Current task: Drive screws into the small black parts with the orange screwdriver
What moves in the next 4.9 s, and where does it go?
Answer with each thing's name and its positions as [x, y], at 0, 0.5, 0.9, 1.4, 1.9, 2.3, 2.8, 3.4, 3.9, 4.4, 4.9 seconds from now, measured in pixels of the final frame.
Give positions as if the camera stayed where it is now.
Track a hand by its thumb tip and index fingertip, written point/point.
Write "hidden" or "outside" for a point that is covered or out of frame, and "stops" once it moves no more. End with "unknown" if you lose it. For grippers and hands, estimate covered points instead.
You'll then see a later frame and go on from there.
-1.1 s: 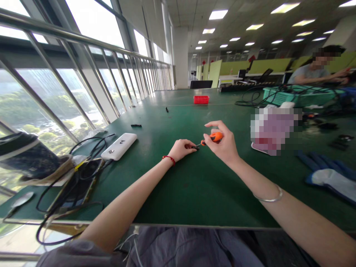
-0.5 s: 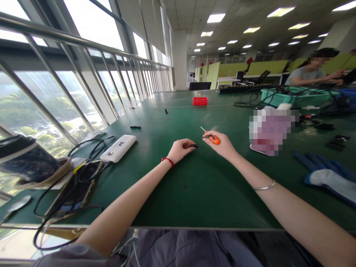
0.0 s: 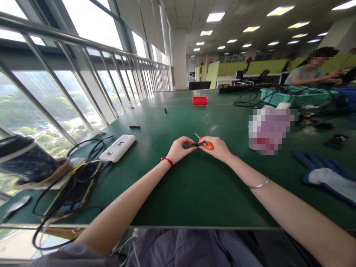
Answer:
orange and black screwdriver: [206, 144] [205, 147] [205, 147] [205, 147] [205, 147] [205, 145] [206, 144] [207, 143] [207, 143] [206, 144] [212, 140]
right hand: [200, 147]/[199, 145] [200, 150]/[198, 148] [200, 150]/[198, 148] [200, 150]/[198, 148] [199, 151]/[199, 148] [200, 148]/[198, 146] [200, 148]/[198, 146] [201, 146]/[199, 145] [200, 146]/[199, 145] [199, 148]/[198, 146] [205, 141]/[204, 142]

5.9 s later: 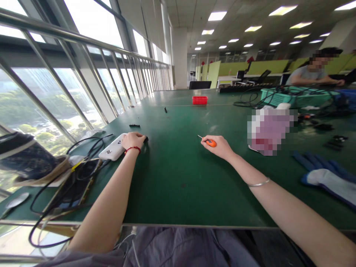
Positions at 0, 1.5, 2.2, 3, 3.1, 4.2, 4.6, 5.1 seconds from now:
orange and black screwdriver: [209, 142] [209, 142] [213, 138] [216, 136] stops
small black plastic part: [146, 139] [147, 140] [148, 139] [192, 149] stops
left hand: [145, 136]/[142, 136] [146, 138]/[142, 137] [145, 138]/[146, 139] [192, 152]/[195, 150] stops
right hand: [203, 144]/[202, 145] [203, 145]/[202, 145] [205, 136]/[204, 139] [213, 131]/[217, 136] [213, 131]/[217, 136] [214, 129]/[217, 136] [215, 131]/[216, 126] [213, 127]/[215, 125]

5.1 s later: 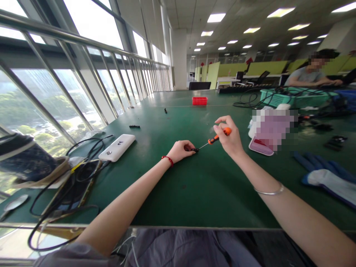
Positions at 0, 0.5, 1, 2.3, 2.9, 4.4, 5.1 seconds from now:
orange and black screwdriver: [217, 137] [216, 138] [211, 136] [214, 140] [212, 137] [211, 142] [211, 142]
right hand: [214, 128]/[216, 126] [210, 130]/[213, 133] [208, 134]/[210, 127] [207, 132]/[210, 127] [207, 134]/[208, 127] [205, 136]/[209, 144] [205, 135]/[209, 144]

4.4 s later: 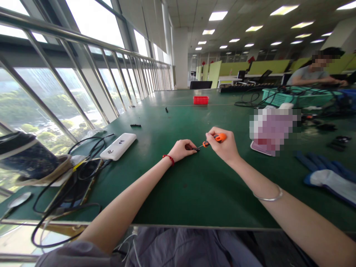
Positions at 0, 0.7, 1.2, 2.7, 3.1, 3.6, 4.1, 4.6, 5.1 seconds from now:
orange and black screwdriver: [212, 141] [212, 141] [212, 141] [211, 141] [210, 136] [211, 141] [210, 140] [206, 136] [211, 143]
right hand: [207, 135]/[211, 143] [207, 135]/[211, 143] [207, 135]/[212, 143] [206, 135]/[210, 127] [205, 136]/[210, 126] [203, 137]/[206, 134] [203, 138]/[204, 132] [202, 141]/[207, 124] [203, 139]/[206, 128]

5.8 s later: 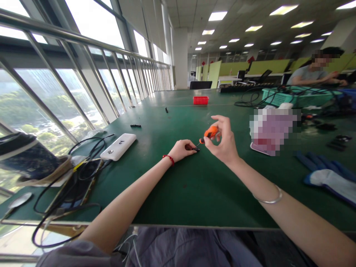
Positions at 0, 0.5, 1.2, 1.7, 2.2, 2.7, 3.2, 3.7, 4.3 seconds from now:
orange and black screwdriver: [208, 136] [212, 140] [209, 136] [214, 137] [211, 132] [204, 127] stops
right hand: [204, 138]/[209, 121] [203, 136]/[206, 130] [202, 136]/[206, 132] [211, 129]/[215, 137] [205, 125]/[210, 133] [201, 119]/[204, 123] [204, 118]/[205, 122] [201, 121]/[205, 123] [204, 124]/[203, 120]

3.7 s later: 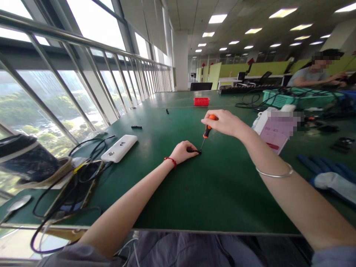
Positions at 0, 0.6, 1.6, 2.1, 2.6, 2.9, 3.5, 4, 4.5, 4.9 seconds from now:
orange and black screwdriver: [208, 129] [209, 129] [208, 129] [209, 130] [208, 129] [205, 131] [208, 144] [206, 148] stops
right hand: [204, 123]/[207, 125] [206, 126]/[206, 122] [204, 126]/[207, 125] [206, 124]/[207, 126] [204, 122]/[208, 127] [199, 126]/[200, 130] [202, 150]/[200, 144] [202, 151]/[200, 150] stops

